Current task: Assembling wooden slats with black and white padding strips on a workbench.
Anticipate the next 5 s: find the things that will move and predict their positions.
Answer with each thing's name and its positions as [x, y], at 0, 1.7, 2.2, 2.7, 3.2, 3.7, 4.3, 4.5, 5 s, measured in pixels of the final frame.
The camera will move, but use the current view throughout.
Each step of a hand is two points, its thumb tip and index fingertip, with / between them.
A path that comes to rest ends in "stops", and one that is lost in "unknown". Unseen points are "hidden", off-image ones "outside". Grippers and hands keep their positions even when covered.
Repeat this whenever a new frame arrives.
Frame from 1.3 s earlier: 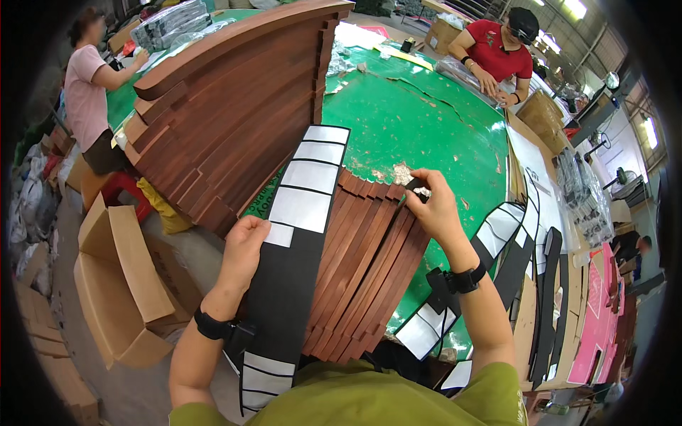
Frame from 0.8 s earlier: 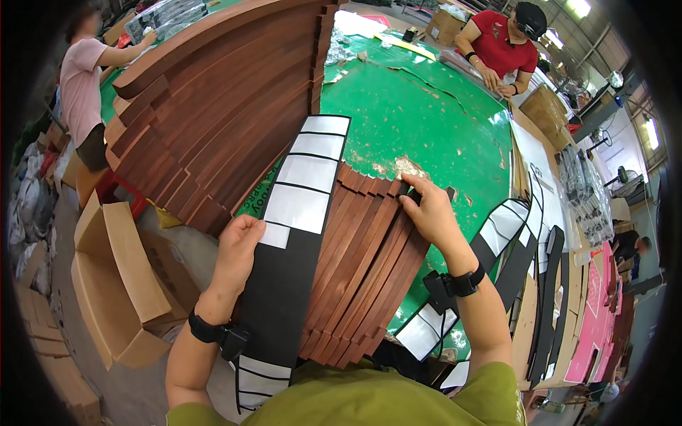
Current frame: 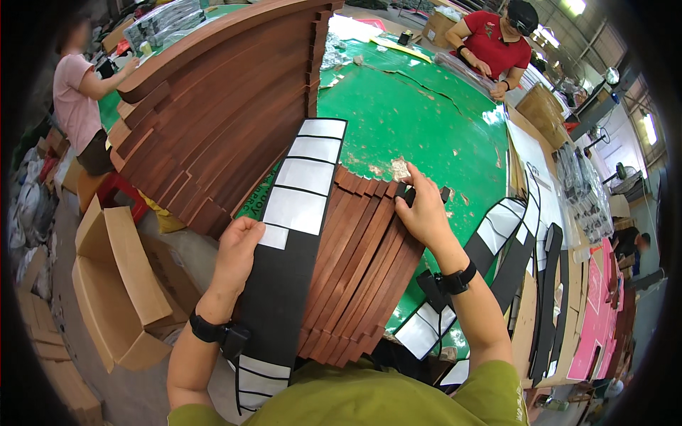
long black and white padding strip: [281, 260] hidden [284, 264] [297, 280] [298, 298] [279, 265] stops
small black foam pad: hidden hidden hidden hidden [329, 269] [408, 180] [400, 190] stops
right hand: [401, 198]/[406, 166] [400, 199]/[405, 180] [401, 201]/[406, 176] [393, 207]/[398, 182] [338, 271]/[334, 259] [397, 190]/[407, 172] [392, 196]/[397, 176] stops

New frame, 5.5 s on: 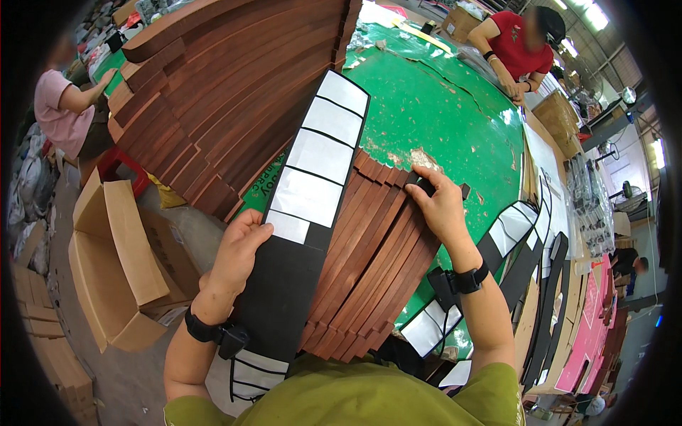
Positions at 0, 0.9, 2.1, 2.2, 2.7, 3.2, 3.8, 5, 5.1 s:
long black and white padding strip: [289, 255] [296, 262] [283, 251] [284, 251] [283, 251] [284, 254] [298, 286] [279, 251] [280, 251]
small black foam pad: hidden hidden hidden hidden hidden hidden [346, 246] [398, 176] [398, 175]
left hand: [269, 224]/[271, 226] [280, 222]/[288, 217] [260, 217]/[265, 225] [259, 219]/[266, 224] [257, 219]/[265, 222] [259, 217]/[267, 217] [272, 231]/[313, 231] [253, 215]/[265, 219] [252, 217]/[264, 215]
right hand: [409, 187]/[416, 169] [409, 196]/[408, 172] [404, 186]/[411, 165] [403, 189]/[407, 168] [401, 188]/[404, 167] [408, 192]/[405, 166] [347, 267]/[338, 241] [392, 184]/[398, 162] [393, 184]/[398, 162]

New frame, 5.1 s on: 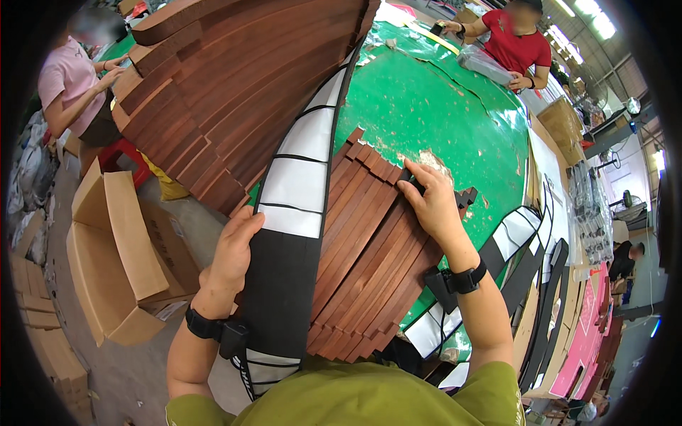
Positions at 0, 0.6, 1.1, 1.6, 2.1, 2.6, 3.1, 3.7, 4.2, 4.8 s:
long black and white padding strip: [286, 249] [286, 252] [300, 237] [302, 205] [325, 221] [331, 200] [348, 233] [361, 203] [321, 159] [351, 149]
bunch of curved wooden slats: [339, 227] [339, 227] [339, 227] [339, 227] [306, 288] [305, 281] [334, 236] stops
small black foam pad: [407, 176] [404, 179] [415, 165] [412, 166] hidden hidden hidden hidden hidden hidden
left hand: [258, 214]/[271, 212] [257, 216]/[271, 210] [298, 158]/[300, 166] [322, 147]/[314, 102] [281, 340]/[290, 294] [262, 301]/[289, 256] [285, 354]/[309, 336] [253, 281]/[282, 250] [265, 231]/[277, 159] [365, 347]/[356, 308]
right hand: [401, 185]/[406, 163] [398, 186]/[404, 164] [409, 171]/[418, 145] [340, 376]/[339, 334] [302, 342]/[301, 307] [332, 329]/[328, 303] [376, 351]/[416, 312] [361, 347]/[397, 302] [409, 353]/[441, 318] [409, 355]/[440, 324]

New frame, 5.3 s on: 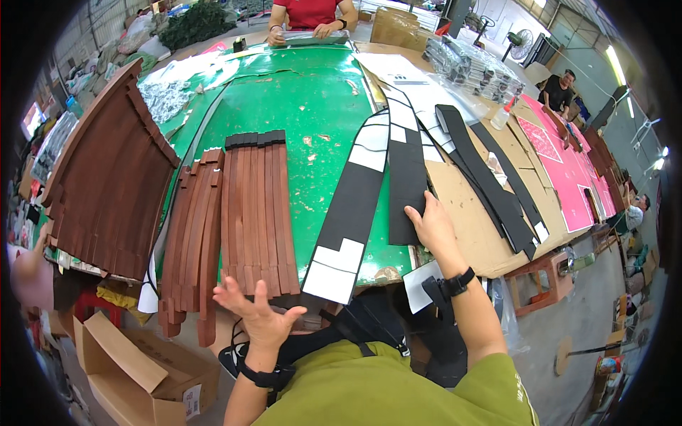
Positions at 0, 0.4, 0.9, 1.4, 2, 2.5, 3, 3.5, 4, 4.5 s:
shorter black and white padding strip: [406, 154] [439, 146] [295, 282] [310, 291] [348, 299] [330, 336] stops
wooden slat with black tip: [286, 213] [286, 213] [286, 213] [286, 213] [286, 213] [286, 213] [286, 213] [292, 200] stops
small black foam pad: hidden hidden hidden [322, 299] [349, 304] [310, 261] [296, 284] [304, 276] [298, 271] [298, 270]
left hand: [305, 307]/[258, 273] [310, 283]/[279, 258] [257, 287]/[270, 253] [298, 285]/[305, 275] [338, 296]/[344, 282] [321, 305]/[321, 302] [304, 295]/[289, 291] [315, 288]/[298, 288] [308, 280]/[294, 282] [306, 279]/[293, 283]
right hand: [406, 209]/[428, 193] [439, 176]/[439, 167] [322, 346]/[325, 329] [335, 298]/[329, 284] [361, 321]/[358, 317] [313, 261]/[305, 248] [309, 291]/[294, 242] [316, 287]/[302, 253] [312, 286]/[296, 245] unknown

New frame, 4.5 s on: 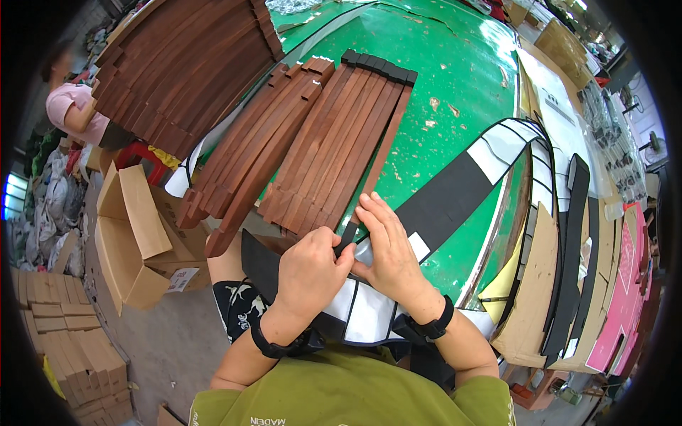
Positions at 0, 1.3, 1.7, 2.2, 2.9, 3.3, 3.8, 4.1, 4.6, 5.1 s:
shorter black and white padding strip: [339, 307] [339, 307] [339, 307] [331, 299] [348, 283] [338, 298] stops
wooden slat with black tip: [380, 157] [384, 157] [386, 152] [395, 144] stops
small black foam pad: [346, 236] [345, 239] [351, 238] [365, 220] stops
small black foam pad: hidden hidden hidden hidden [321, 337] [335, 268] [319, 250] [330, 240] [340, 232] [340, 231]
left hand: [350, 248]/[334, 244] [347, 255]/[335, 260] [344, 259]/[329, 256] [321, 235]/[317, 240] [327, 255]/[332, 247] [343, 280]/[329, 263] [328, 263]/[315, 252] [337, 258]/[321, 247] [344, 252]/[329, 243] [342, 250]/[329, 241]

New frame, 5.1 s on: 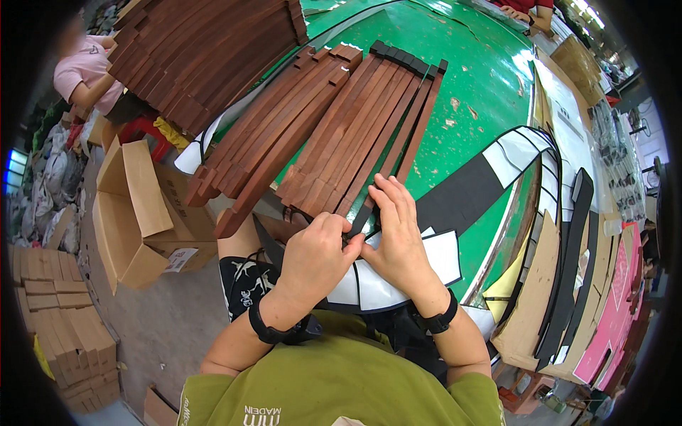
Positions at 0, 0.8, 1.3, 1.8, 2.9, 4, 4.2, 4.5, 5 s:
shorter black and white padding strip: [345, 283] [345, 283] [345, 283] [348, 270] [347, 286] stops
wooden slat with black tip: [378, 141] [378, 141] [378, 141] [378, 141] [378, 147] [392, 138] stops
small black foam pad: hidden hidden hidden hidden [335, 226] [351, 216] stops
left hand: [357, 238]/[345, 228] [357, 241]/[346, 234] [343, 230]/[329, 217] [342, 217]/[327, 207] [332, 244]/[318, 236] [348, 233]/[333, 230] stops
right hand: [363, 238]/[372, 187] [364, 237]/[353, 192] [364, 250]/[358, 212] [345, 321]/[341, 317] [359, 234]/[373, 197] [355, 234]/[366, 185] [355, 235]/[366, 186] [354, 236]/[360, 185] [354, 236]/[340, 200]

